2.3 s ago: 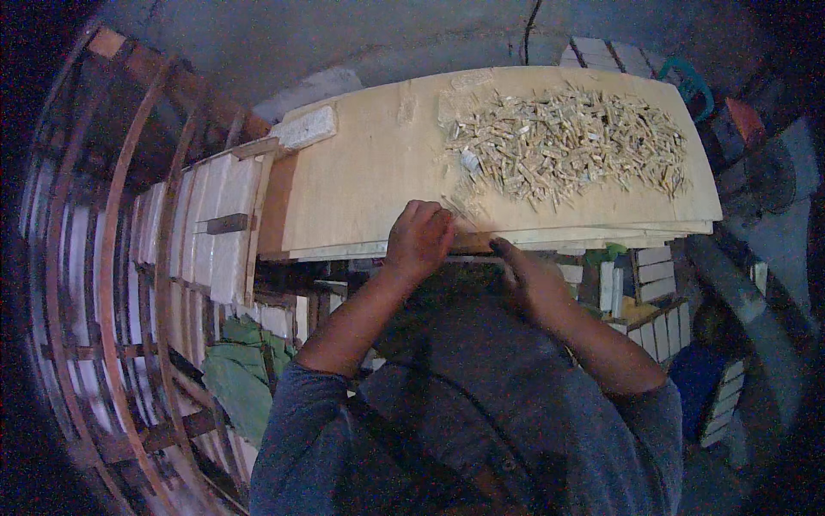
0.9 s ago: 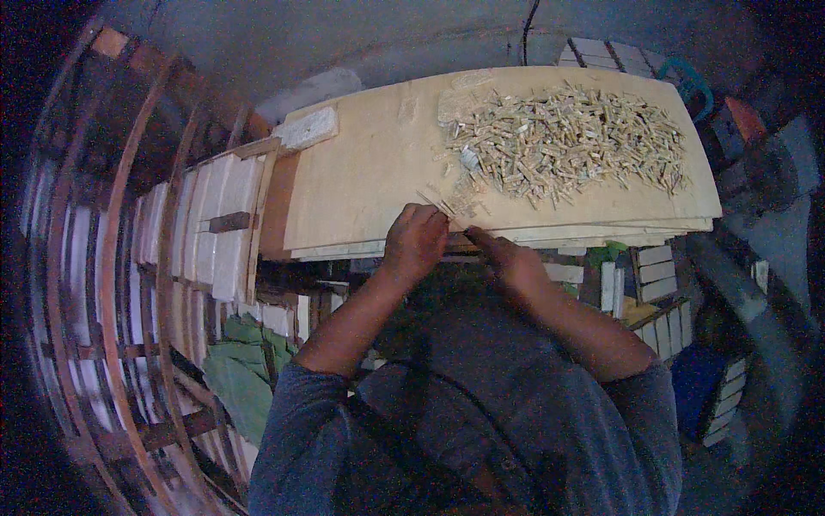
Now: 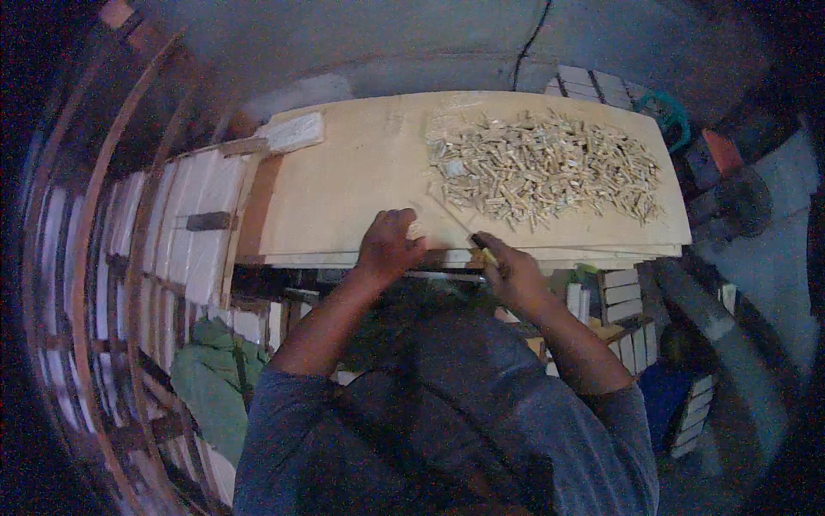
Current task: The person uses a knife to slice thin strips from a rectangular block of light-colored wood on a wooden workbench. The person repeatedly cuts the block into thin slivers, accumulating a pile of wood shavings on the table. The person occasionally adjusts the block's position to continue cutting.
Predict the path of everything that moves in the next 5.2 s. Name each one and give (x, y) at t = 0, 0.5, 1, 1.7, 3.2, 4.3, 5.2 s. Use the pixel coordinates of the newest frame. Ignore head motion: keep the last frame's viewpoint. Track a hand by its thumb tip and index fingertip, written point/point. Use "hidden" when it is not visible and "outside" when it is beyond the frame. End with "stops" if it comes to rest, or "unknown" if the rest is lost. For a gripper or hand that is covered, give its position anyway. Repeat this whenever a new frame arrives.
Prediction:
knife with yellow and black handle: (467, 231) (527, 208) (449, 230) (467, 257) (465, 254) (488, 227) (589, 283)
small pale wood block: (416, 231) (434, 224) (429, 230) (432, 233) (423, 233) (425, 230) hidden
stack of pale wood pieces: (441, 128) (441, 128) (441, 128) (441, 128) (441, 128) (441, 128) (423, 126)
left hand: (420, 243)/(412, 218) (441, 238)/(432, 213) (437, 240)/(440, 228) (434, 245)/(434, 238) (426, 249)/(428, 237) (426, 245)/(426, 232) (437, 115)/(430, 122)
right hand: (487, 259)/(484, 232) (536, 243)/(539, 212) (467, 264)/(463, 234) (488, 288)/(478, 258) (489, 297)/(477, 262) (501, 262)/(500, 233) (587, 320)/(597, 297)

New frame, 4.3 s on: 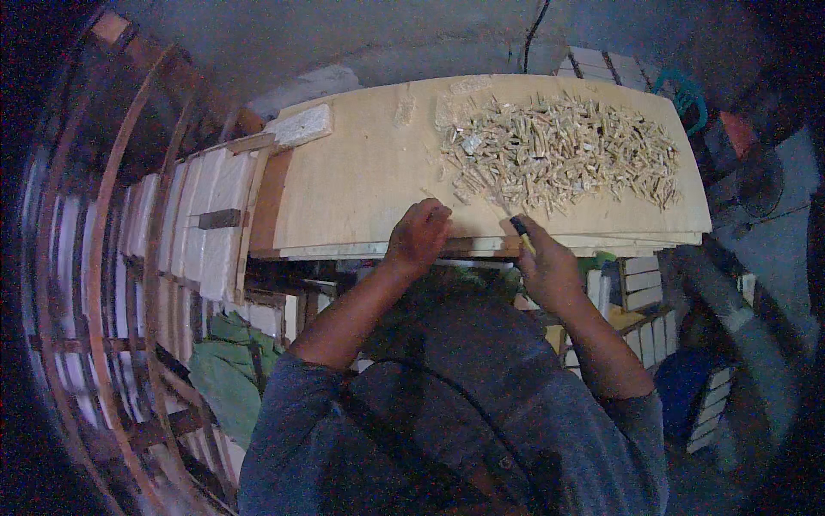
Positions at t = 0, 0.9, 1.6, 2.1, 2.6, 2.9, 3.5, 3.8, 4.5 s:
knife with yellow and black handle: (508, 214) (610, 272) (626, 260) (631, 274) (593, 243) (482, 229) (458, 216) (490, 223) (488, 224)
stack of pale wood pieces: (452, 108) (439, 107) (449, 74) (474, 80) (394, 157) (388, 177) (414, 192) (439, 215) (440, 209)
left hand: (445, 230)/(446, 217) (456, 95)/(448, 102) (454, 96)/(443, 81) (467, 101)/(461, 77) (393, 171)/(384, 146) (393, 190)/(380, 167) (422, 208)/(409, 180) (444, 225)/(434, 202) (438, 228)/(427, 199)
right hand: (521, 250)/(520, 220) (606, 311)/(618, 288) (623, 299)/(633, 278) (625, 312)/(636, 292) (602, 281)/(606, 254) (515, 261)/(502, 231) (480, 246)/(475, 217) (511, 259)/(504, 228) (506, 257)/(501, 226)

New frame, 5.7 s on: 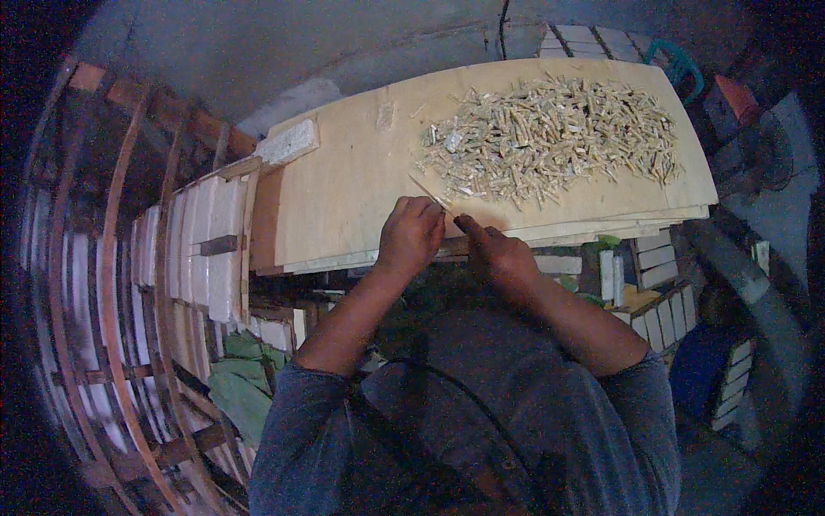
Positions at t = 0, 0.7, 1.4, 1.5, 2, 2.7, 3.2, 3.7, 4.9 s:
knife with yellow and black handle: (449, 213) (479, 239) (456, 225) (450, 221) (449, 223) (468, 240) (530, 162) (520, 228) (456, 210)
stack of pale wood pieces: (434, 213) (432, 215) (430, 216) (430, 216) (429, 217) (427, 220) (420, 221) (422, 216) (441, 214)
left hand: (439, 221)/(439, 210) (439, 225)/(436, 214) (437, 227)/(435, 215) (437, 228)/(434, 216) (436, 226)/(435, 217) (434, 230)/(434, 220) (437, 188)/(418, 164) (437, 220)/(416, 178) (450, 231)/(446, 214)
right hand: (476, 262)/(463, 221) (506, 286)/(492, 244) (483, 267)/(470, 229) (477, 265)/(464, 228) (477, 270)/(463, 230) (498, 282)/(485, 248) (545, 204)/(546, 172) (539, 267)/(536, 233) (482, 244)/(472, 214)

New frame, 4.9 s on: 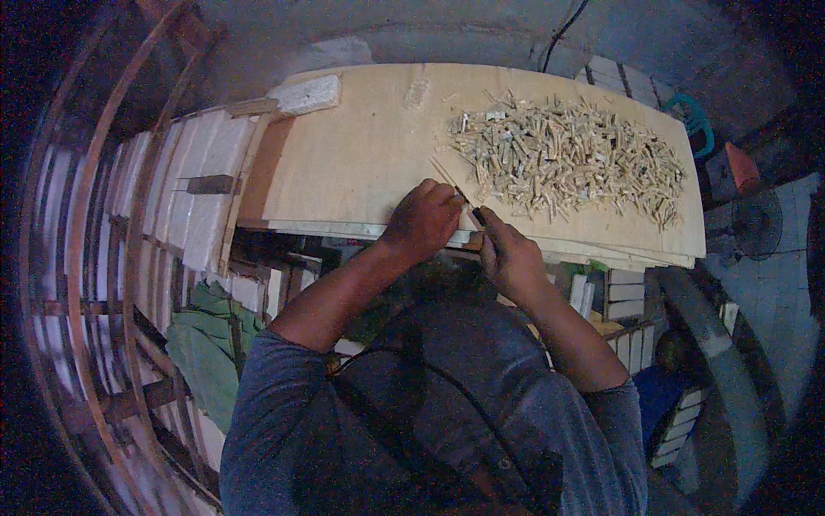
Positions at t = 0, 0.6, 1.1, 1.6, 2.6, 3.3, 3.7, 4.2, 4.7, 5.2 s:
knife with yellow and black handle: (468, 203) (475, 214) (468, 216) (464, 215) (457, 212) (479, 247) (469, 238) (539, 190) (461, 217) (486, 244)
left hand: (456, 222)/(456, 204) (450, 219)/(454, 205) (448, 219)/(450, 208) (446, 222)/(451, 208) (442, 226)/(445, 211) (439, 226)/(446, 212) (436, 228)/(439, 212) (437, 220)/(431, 190) (438, 219)/(445, 206) (441, 219)/(445, 208)
right hand: (486, 242)/(483, 210) (495, 256)/(491, 220) (491, 262)/(484, 225) (482, 265)/(480, 222) (476, 263)/(471, 222) (495, 298)/(492, 258) (481, 286)/(476, 247) (547, 238)/(551, 202) (479, 259)/(477, 221) (504, 282)/(501, 249)

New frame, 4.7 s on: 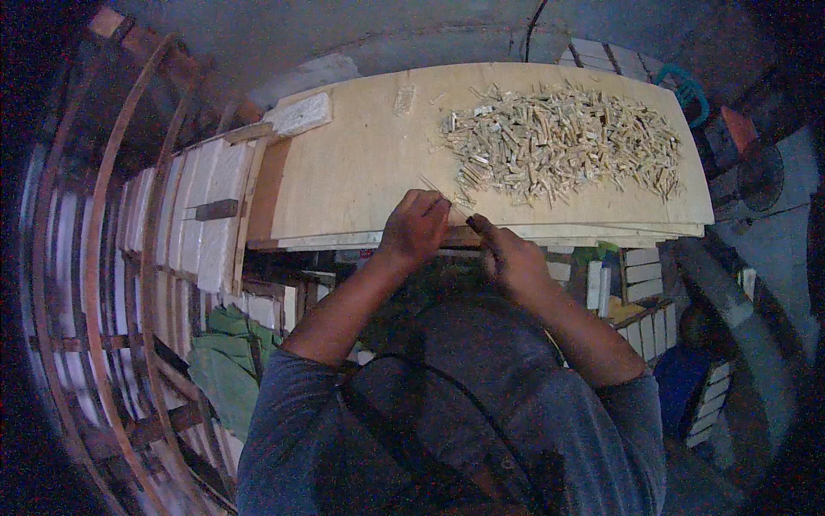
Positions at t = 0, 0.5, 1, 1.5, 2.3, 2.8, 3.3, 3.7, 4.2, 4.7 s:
knife with yellow and black handle: (462, 214) (491, 238) (487, 239) (473, 230) (463, 223) (494, 228) (569, 200) (543, 226) (498, 206) (473, 214)
thin pale wood block: (405, 98) (405, 98) (405, 98) (405, 98) (405, 98) (405, 98) (405, 98) (406, 98) (430, 199) (435, 198)
left hand: (441, 219)/(446, 206) (444, 219)/(446, 207) (442, 220)/(443, 208) (439, 224)/(443, 209) (436, 227)/(442, 210) (438, 220)/(439, 202) (430, 121)/(412, 103) (402, 110)/(395, 102) (421, 212)/(418, 196) (443, 215)/(441, 202)
right hand: (485, 253)/(478, 216) (512, 273)/(506, 241) (510, 275)/(503, 241) (499, 267)/(487, 234) (487, 259)/(477, 225) (512, 261)/(506, 230) (580, 242)/(582, 214) (557, 261)/(558, 234) (520, 238)/(514, 208) (494, 248)/(487, 215)

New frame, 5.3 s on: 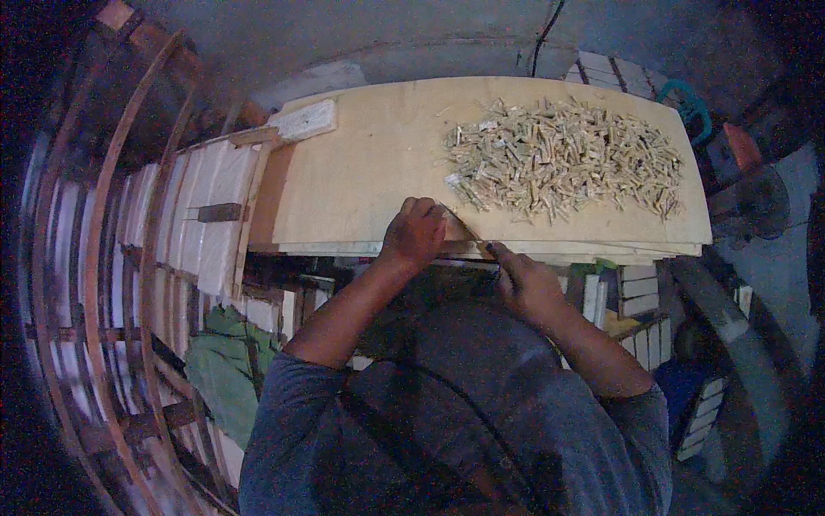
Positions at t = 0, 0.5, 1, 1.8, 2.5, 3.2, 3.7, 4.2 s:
knife with yellow and black handle: (478, 241) (469, 232) (460, 233) (469, 244) (464, 245) (459, 246) (461, 250) (448, 245)
thin pale wood block: (436, 214) (437, 218) (434, 219) (427, 223) (424, 225) (422, 228) stops
left hand: (440, 225)/(438, 214) (440, 225)/(438, 216) (438, 227)/(436, 218) (435, 236)/(432, 222) (431, 238)/(430, 225) (428, 240)/(426, 229) stops
right hand: (498, 276)/(493, 239) (492, 271)/(482, 236) (489, 272)/(477, 238) (494, 284)/(478, 244) (493, 285)/(476, 247) (493, 287)/(475, 248) (490, 288)/(472, 247) (480, 287)/(464, 246)

